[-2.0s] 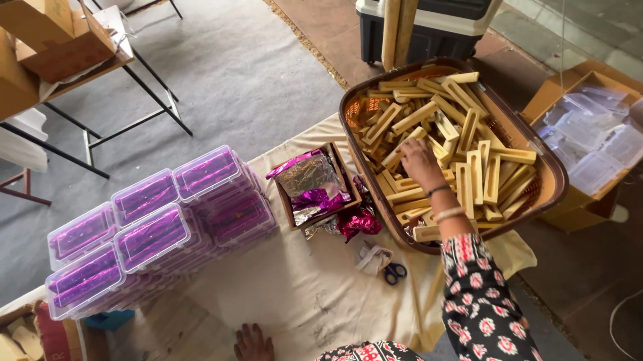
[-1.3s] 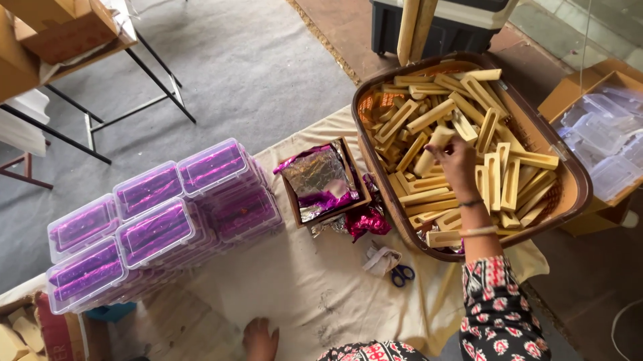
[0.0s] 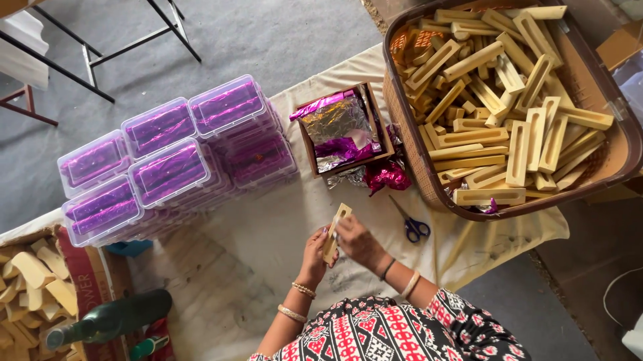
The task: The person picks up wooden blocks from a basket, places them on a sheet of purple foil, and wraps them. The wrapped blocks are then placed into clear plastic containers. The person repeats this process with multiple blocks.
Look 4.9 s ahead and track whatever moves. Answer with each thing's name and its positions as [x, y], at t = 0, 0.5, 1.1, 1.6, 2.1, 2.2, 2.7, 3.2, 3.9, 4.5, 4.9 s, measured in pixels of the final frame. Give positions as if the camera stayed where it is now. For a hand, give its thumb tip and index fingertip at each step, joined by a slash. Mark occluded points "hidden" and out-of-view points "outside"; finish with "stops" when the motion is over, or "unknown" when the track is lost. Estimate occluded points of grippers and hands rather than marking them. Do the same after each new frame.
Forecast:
grooved wooden block: [336, 233] [341, 220] [347, 230] [325, 223] stops
grooved wooden block: [473, 61] [473, 61] [473, 61] [473, 61] [473, 61] [473, 61] [473, 61] [473, 61] [479, 72] [328, 213] [331, 237]
small white cloth: [343, 227] [352, 208] [357, 202] [362, 218] [390, 211] [392, 210] [401, 204] [406, 201] [406, 202] [387, 214] [321, 239]
left hand: [325, 230]/[335, 224] [331, 235]/[337, 227] [345, 241]/[329, 223] [322, 224]/[324, 220] [350, 180]/[350, 177] [373, 154]/[375, 148] [458, 69]/[466, 50] [466, 81]/[469, 64] [471, 90]/[476, 62] [310, 216]/[321, 209] [315, 244]/[323, 242]
right hand: [340, 238]/[336, 230] [359, 210]/[353, 207] [368, 204]/[354, 208] [365, 225]/[364, 218] [387, 222]/[384, 213] [387, 220]/[385, 212] [387, 221]/[386, 214] [387, 220]/[386, 212] [387, 223]/[386, 214] [379, 226]/[379, 216] [323, 252]/[319, 244]

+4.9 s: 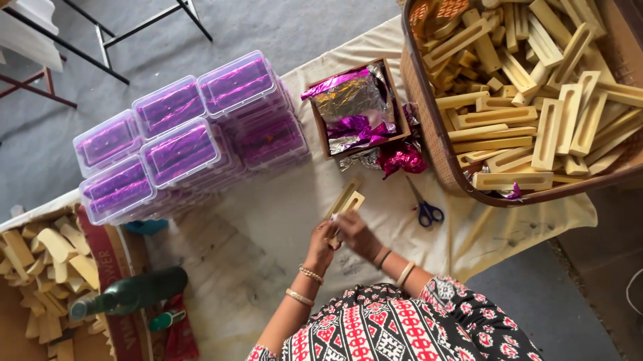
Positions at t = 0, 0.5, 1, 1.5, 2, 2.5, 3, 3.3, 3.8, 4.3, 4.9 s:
grooved wooden block: [340, 201] [340, 201] [340, 201] [340, 201] [340, 201] [352, 209] [356, 209] [353, 213] [347, 214] stops
grooved wooden block: [347, 216] [340, 219] [311, 204] [325, 193] [343, 199] [345, 200] [355, 205] [353, 208] [347, 208] stops
small white cloth: [336, 218] [340, 202] [363, 215] [386, 200] [405, 200] stops
left hand: [330, 221]/[339, 220] [326, 218]/[337, 217] [315, 218]/[311, 208] [341, 215]/[342, 201] [333, 212]/[332, 203] [339, 219]/[338, 206] [344, 233]/[352, 220] [343, 231]/[341, 213] [335, 229]/[329, 213] [330, 231]/[324, 218] [330, 230]/[324, 217]
right hand: [338, 230]/[334, 222] [350, 208]/[346, 203] [374, 226]/[369, 226] [383, 215]/[381, 206] [364, 190]/[366, 178] [360, 198]/[370, 183] [366, 191]/[363, 184] [363, 200]/[364, 193] [362, 210]/[358, 196] stops

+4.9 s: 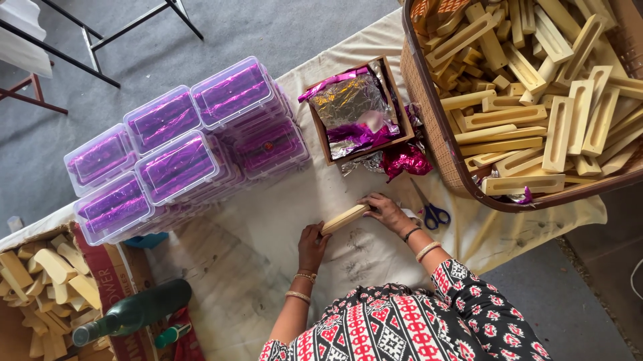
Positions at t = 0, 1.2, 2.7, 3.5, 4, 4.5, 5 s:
grooved wooden block: [345, 221] [342, 208] [350, 208] stops
grooved wooden block: [344, 217] [342, 204] [349, 202] stops
purple and silver foil sheet: [354, 112] [354, 112] [356, 104] [349, 110] [335, 172] [347, 249] [364, 269]
left hand: [330, 234]/[323, 222] [326, 221]/[321, 210] [349, 130]/[348, 125] [354, 151]/[352, 149] [342, 207]/[340, 202] [349, 280]/[347, 274] [339, 271]/[338, 258]
right hand: [362, 216]/[357, 202] [363, 206]/[363, 195] [386, 150]/[383, 144] [361, 125]/[375, 107] [359, 125]/[370, 106] [360, 231]/[361, 213] [368, 239]/[373, 230]

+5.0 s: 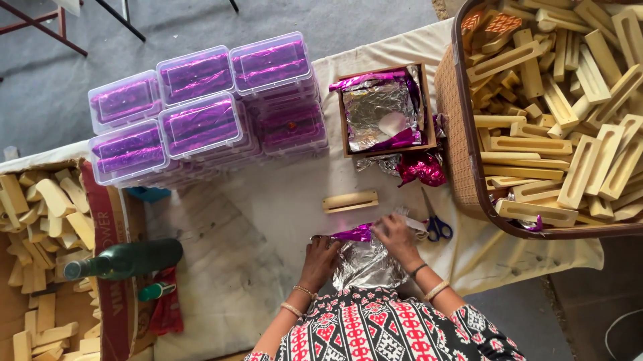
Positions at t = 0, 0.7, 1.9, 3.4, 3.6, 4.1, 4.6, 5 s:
grooved wooden block: [350, 206] [345, 209] [331, 221] [343, 224] [344, 226] [331, 232] hidden hidden
grooved wooden block: [350, 200] [345, 205] [330, 217] [342, 220] [343, 223] [331, 229] hidden hidden
purple and silver foil sheet: [364, 259] [363, 257] [336, 240] [338, 243] stops
left hand: [336, 257]/[338, 245] [338, 260]/[332, 236] [307, 204]/[313, 195] [320, 237]/[320, 218] [319, 239]/[321, 221] [320, 239]/[317, 228] [318, 239]/[310, 214] [310, 242]/[313, 235]
right hand: [371, 232]/[377, 225] [359, 214]/[353, 201] [345, 225]/[336, 213] [358, 205]/[347, 198] [355, 205]/[348, 200] [359, 224]/[353, 218] stops

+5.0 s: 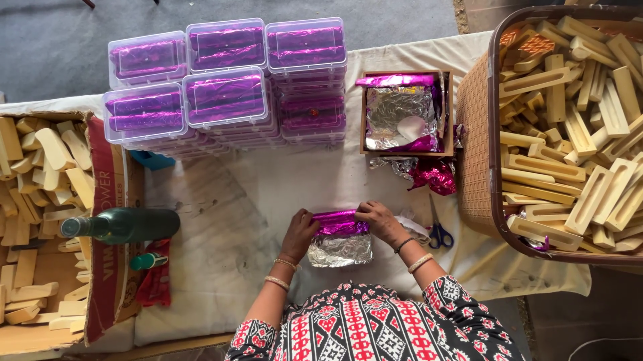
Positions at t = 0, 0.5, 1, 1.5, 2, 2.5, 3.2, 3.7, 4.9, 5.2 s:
left hand: [311, 229]/[315, 223] [312, 232]/[317, 226] [317, 230]/[316, 227] [314, 224]/[320, 209] [311, 226]/[318, 209] [311, 224]/[318, 210] [313, 225]/[318, 214] [313, 225]/[319, 215] [313, 223]/[318, 219] [315, 226]/[316, 223]
right hand: [364, 218]/[358, 217] [367, 223]/[358, 218] [363, 222]/[359, 218] [361, 218]/[353, 205] stops

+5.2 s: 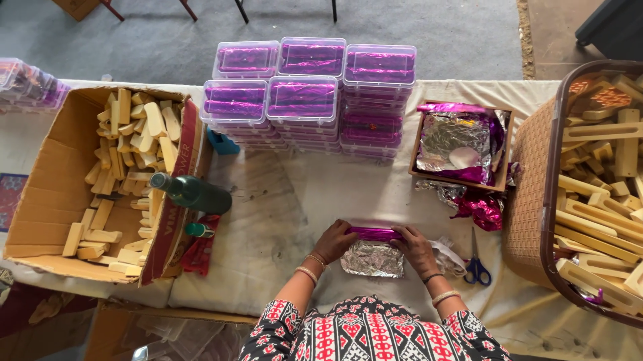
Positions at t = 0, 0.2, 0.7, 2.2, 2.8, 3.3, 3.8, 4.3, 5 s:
left hand: [351, 241]/[353, 237] [351, 241]/[353, 234] [347, 241]/[354, 232] [350, 254]/[352, 249] [347, 255]/[352, 246] [348, 254]/[352, 244] [362, 265]/[363, 261] [364, 252]/[363, 248] [359, 245]/[360, 244]
right hand: [391, 241]/[394, 227] [390, 242]/[393, 227] [391, 242]/[394, 228] [393, 257]/[392, 241] [394, 258]/[392, 240] [377, 257]/[373, 243] [378, 258]/[374, 248] [377, 253]/[375, 245] [383, 249]/[387, 243]

